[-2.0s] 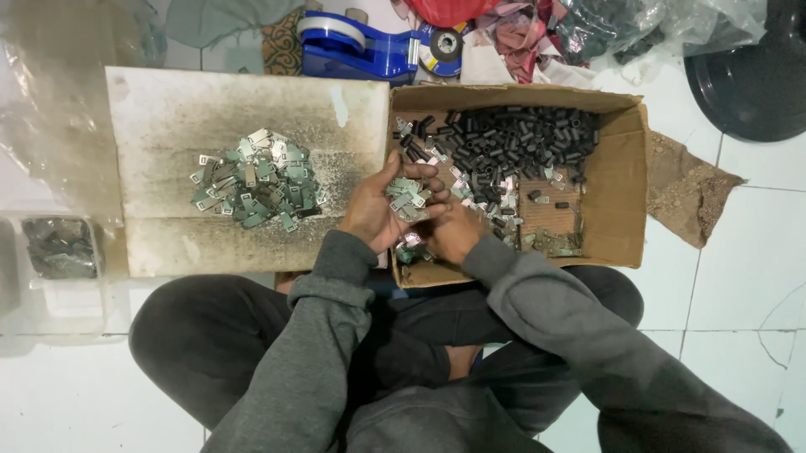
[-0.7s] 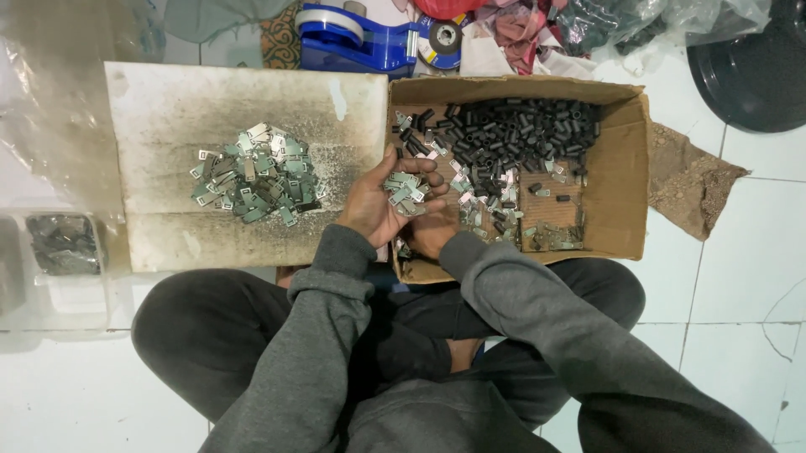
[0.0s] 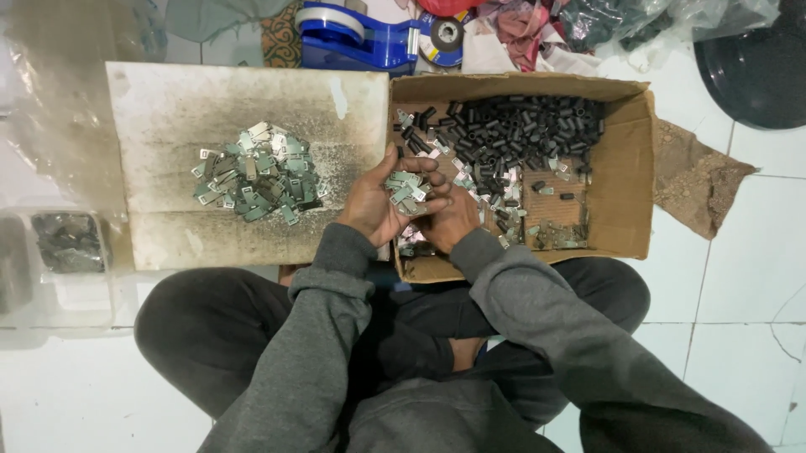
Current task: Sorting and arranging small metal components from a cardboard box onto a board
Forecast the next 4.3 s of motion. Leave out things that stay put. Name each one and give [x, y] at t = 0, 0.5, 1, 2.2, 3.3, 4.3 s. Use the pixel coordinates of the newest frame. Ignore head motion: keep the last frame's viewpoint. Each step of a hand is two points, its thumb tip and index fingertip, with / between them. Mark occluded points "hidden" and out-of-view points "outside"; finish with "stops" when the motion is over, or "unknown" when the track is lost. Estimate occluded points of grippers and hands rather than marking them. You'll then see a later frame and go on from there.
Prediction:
first handful of flat metal clips: [407, 190] [407, 192] [406, 189] [410, 191] [440, 214] [304, 179]
left hand: [392, 145]/[436, 164] [390, 146]/[434, 165] [389, 143]/[433, 161] [391, 146]/[435, 164] [422, 168]/[459, 176] [246, 163]/[284, 130]
right hand: [408, 251]/[417, 243] [406, 246]/[408, 232] [407, 233]/[423, 225] [422, 254]/[428, 239] [469, 208]/[455, 191] [331, 141]/[302, 121]

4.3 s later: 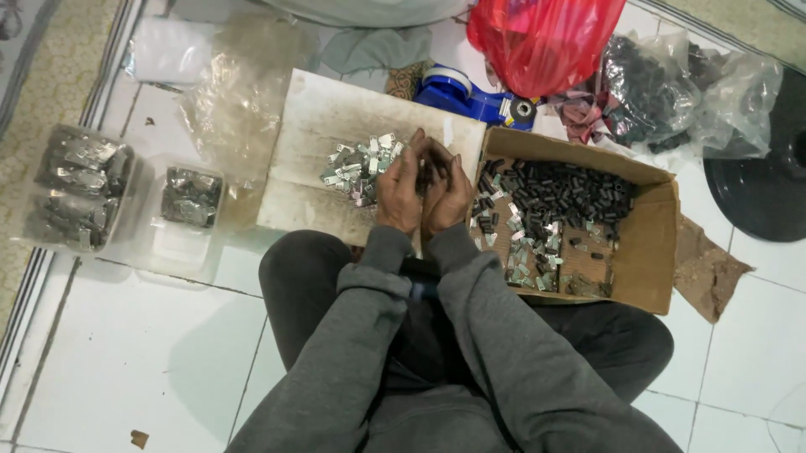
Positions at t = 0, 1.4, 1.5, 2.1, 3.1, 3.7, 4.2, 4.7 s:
heap of flat metal clips: [365, 170] [380, 170] [392, 173] [383, 171] stops
left hand: [409, 148]/[429, 136] [372, 157]/[370, 139] [389, 155]/[389, 136] [522, 265]/[518, 230] [513, 256]/[521, 218] [501, 257]/[510, 237] [505, 266]/[507, 241] [494, 266]/[494, 256]
right hand: [454, 154]/[431, 137] [398, 171]/[395, 154] [448, 174]/[444, 158] [536, 242]/[562, 237] [534, 247]/[541, 224] [528, 269]/[527, 240] [522, 271]/[520, 243] [524, 276]/[514, 251]

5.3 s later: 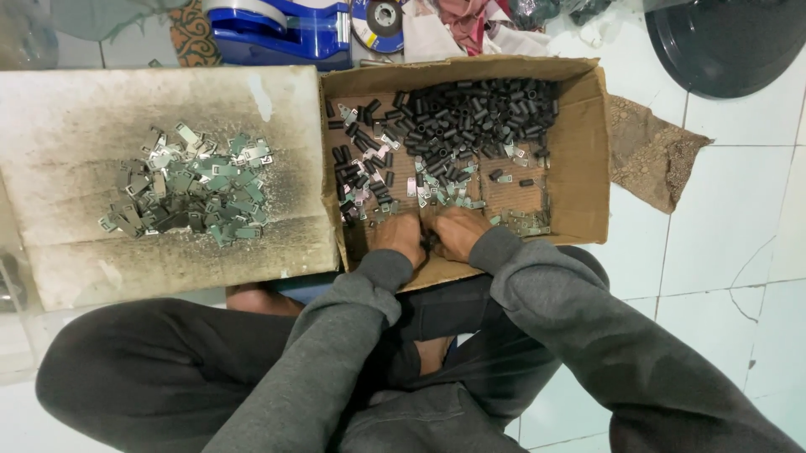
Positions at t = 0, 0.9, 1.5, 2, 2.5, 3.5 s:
heap of flat metal clips: [191, 184] [191, 184] [191, 184] [191, 184] [230, 186] [195, 192]
second handful of flat metal clips: [428, 237] [429, 216] [425, 208] [285, 209] hidden hidden
left hand: [413, 244]/[412, 236] [431, 180]/[439, 184] [407, 180]/[415, 184] [231, 197]/[254, 157] [134, 164]/[133, 147] [172, 226]/[146, 160]
right hand: [439, 247]/[440, 235] [451, 206]/[442, 198] [454, 185]/[427, 177] [295, 153]/[268, 149] [280, 227]/[280, 172] [170, 233]/[159, 166]

